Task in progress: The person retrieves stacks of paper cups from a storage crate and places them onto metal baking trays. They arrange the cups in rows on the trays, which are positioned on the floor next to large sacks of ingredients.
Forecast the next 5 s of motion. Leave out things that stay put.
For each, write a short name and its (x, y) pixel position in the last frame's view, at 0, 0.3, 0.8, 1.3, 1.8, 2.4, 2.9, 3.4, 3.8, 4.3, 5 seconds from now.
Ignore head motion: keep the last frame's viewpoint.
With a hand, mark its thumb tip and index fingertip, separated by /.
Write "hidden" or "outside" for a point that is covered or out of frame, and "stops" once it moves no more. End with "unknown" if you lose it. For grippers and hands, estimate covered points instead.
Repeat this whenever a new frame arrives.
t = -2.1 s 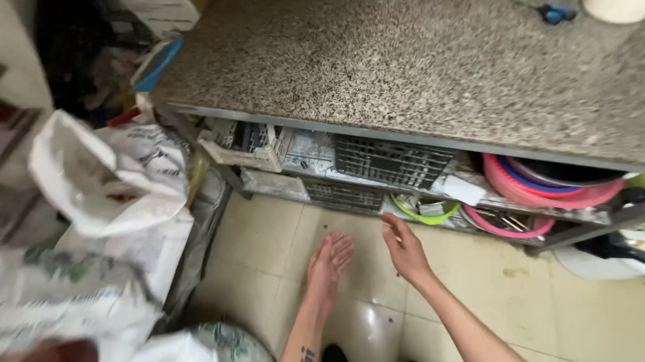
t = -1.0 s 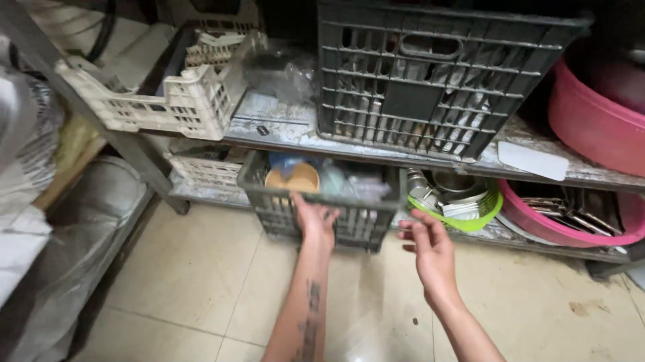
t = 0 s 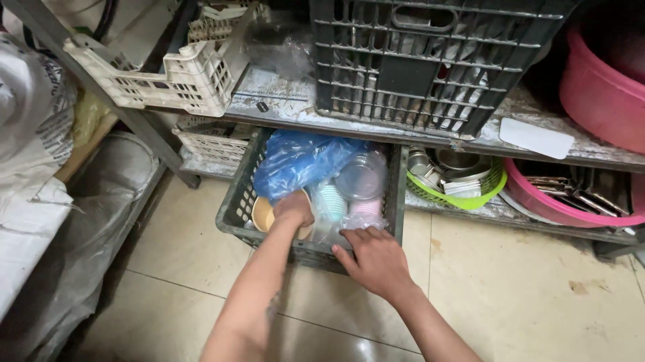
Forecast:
short stack of brown paper bowls: (280, 214) (299, 199) (310, 200) (308, 201) (301, 200) (285, 199) (292, 204) (291, 205) (291, 204) (258, 177) (316, 170)
tall stack of brown paper bowls: (285, 226) (320, 213) (327, 211) (326, 213) (321, 211) (320, 220) (318, 223) (319, 218) (319, 221) (303, 213) (256, 214)
left hand: (305, 219)/(302, 210) (305, 205)/(305, 209) (316, 215)/(318, 217) (318, 217)/(316, 218) (318, 216)/(310, 215) (298, 203)/(292, 204) (311, 219)/(312, 219) (318, 224)/(316, 222) (315, 218)/(316, 219) (271, 192)/(272, 188) (338, 214)/(340, 210)
right hand: (335, 249)/(344, 235) (324, 245)/(340, 204) (308, 239)/(328, 186) (307, 240)/(328, 189) (308, 237)/(328, 189) (320, 231)/(335, 196) (316, 234)/(323, 195) (314, 223)/(325, 196) (312, 223)/(323, 195) (317, 233)/(331, 213) (364, 184)/(365, 168)

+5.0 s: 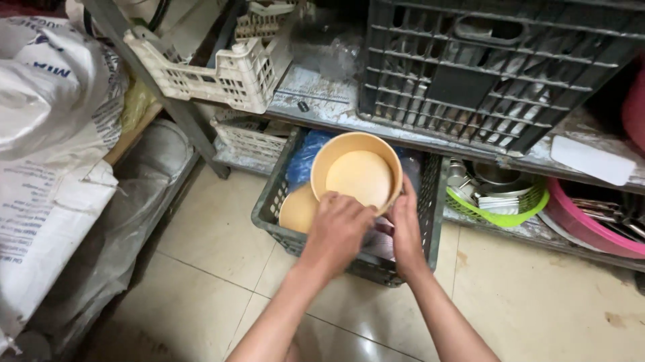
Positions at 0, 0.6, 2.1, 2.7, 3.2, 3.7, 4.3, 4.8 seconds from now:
left hand: (372, 220)/(374, 216) (322, 194)/(326, 221) unknown
right hand: (403, 193)/(403, 175) (330, 234)/(387, 107) unknown

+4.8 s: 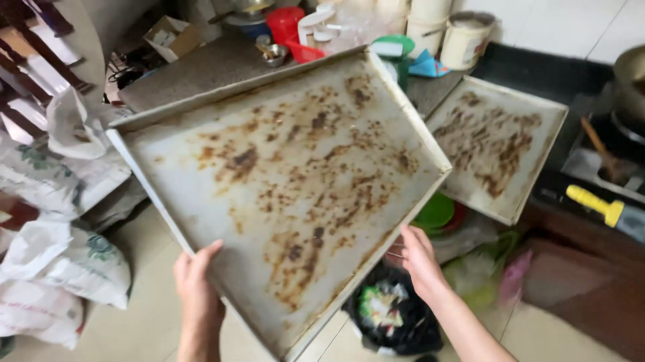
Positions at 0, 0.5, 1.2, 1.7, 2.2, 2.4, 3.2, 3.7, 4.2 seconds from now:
stained metal baking tray: (287, 191) (240, 274) (281, 299) (242, 311) (186, 343) (187, 331) (204, 302) (218, 295) (229, 290)
left hand: (218, 245)/(218, 241) (189, 319)/(196, 317) outside outside outside outside (205, 335)/(197, 336) unknown
right hand: (403, 227)/(396, 228) (338, 265)/(359, 243) (340, 289)/(354, 250) (365, 327)/(389, 307) (249, 335)/(250, 336) (246, 319)/(245, 327) (271, 264)/(269, 269) (281, 269)/(280, 271) (306, 243)/(307, 242)

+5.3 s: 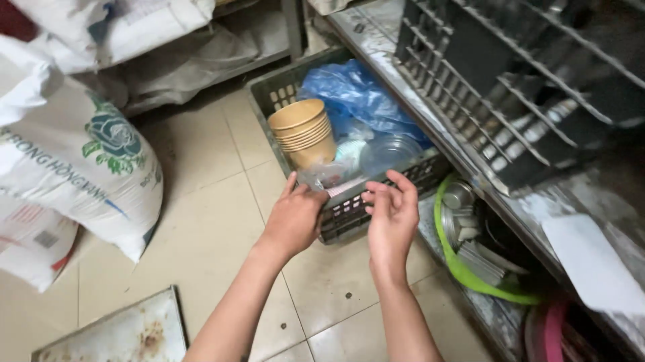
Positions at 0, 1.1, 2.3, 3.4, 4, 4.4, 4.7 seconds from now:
teal paper cups in plastic sleeve: (351, 154) (348, 140) (331, 147) (340, 114) (288, 157) (163, 228) (133, 287)
left hand: (323, 215)/(324, 207) (347, 72)/(344, 75) (294, 22)/(291, 14) (273, 107)/(274, 101) (228, 149)/(236, 150) (98, 228)/(113, 224) (86, 281)/(102, 276)
right hand: (381, 193)/(390, 178) (394, 165)/(384, 161) (320, 158)/(351, 139) (371, 103)/(367, 108) (323, 152)/(308, 152) (237, 177)/(203, 196) (142, 248)/(151, 268)

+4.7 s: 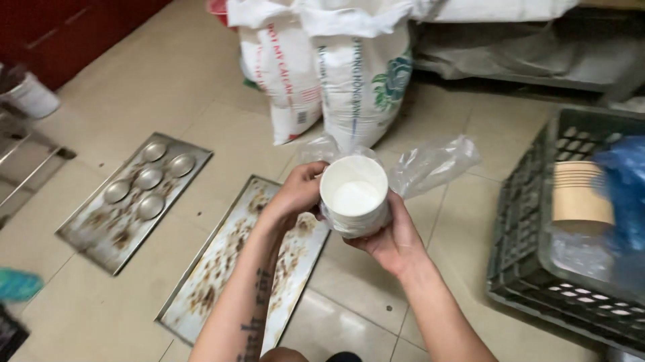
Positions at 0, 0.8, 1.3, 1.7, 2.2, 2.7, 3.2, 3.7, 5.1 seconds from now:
teal paper cups in plastic sleeve: (355, 196) (618, 152) (642, 246) outside stops
stack of pink paper cups: (580, 270) (580, 270) (580, 270) (580, 270) (589, 265) outside outside outside outside
pink paper cups in plastic sleeve: (628, 286) (628, 286) (628, 286) (628, 286) outside outside outside outside outside
left hand: (338, 170)/(343, 173) (587, 129)/(577, 107) (643, 238)/(629, 220) (590, 276)/(590, 273) (566, 239)/(574, 231) outside outside outside outside
right hand: (387, 179)/(365, 191) outside/(644, 210) outside (623, 309)/outside (617, 310)/(644, 286) outside outside outside outside

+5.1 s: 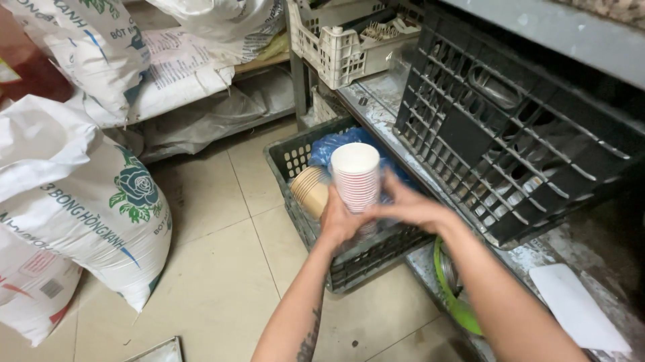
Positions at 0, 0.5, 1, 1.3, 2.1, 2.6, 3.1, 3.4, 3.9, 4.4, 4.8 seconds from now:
stack of pink paper cups: (356, 177) (363, 172) (375, 173) (365, 172) (334, 126) (209, 218) outside outside outside outside outside
pink paper cups in plastic sleeve: (363, 223) (360, 229) (367, 218) (361, 231) (358, 210) (376, 212) hidden hidden hidden hidden hidden
single pink paper cup: (355, 159) (363, 152) (377, 152) (366, 149) (332, 95) (207, 176) outside outside outside outside outside
left hand: (382, 211)/(345, 178) (381, 192)/(332, 154) (383, 231)/(355, 203) (373, 213)/(347, 171) (361, 165)/(323, 129) (257, 252)/(207, 206) outside outside outside outside outside
right hand: (358, 213)/(385, 168) (352, 223)/(379, 198) (357, 201)/(385, 169) (346, 219)/(367, 180) (357, 206)/(374, 174) (241, 255)/(267, 175) outside outside outside outside outside

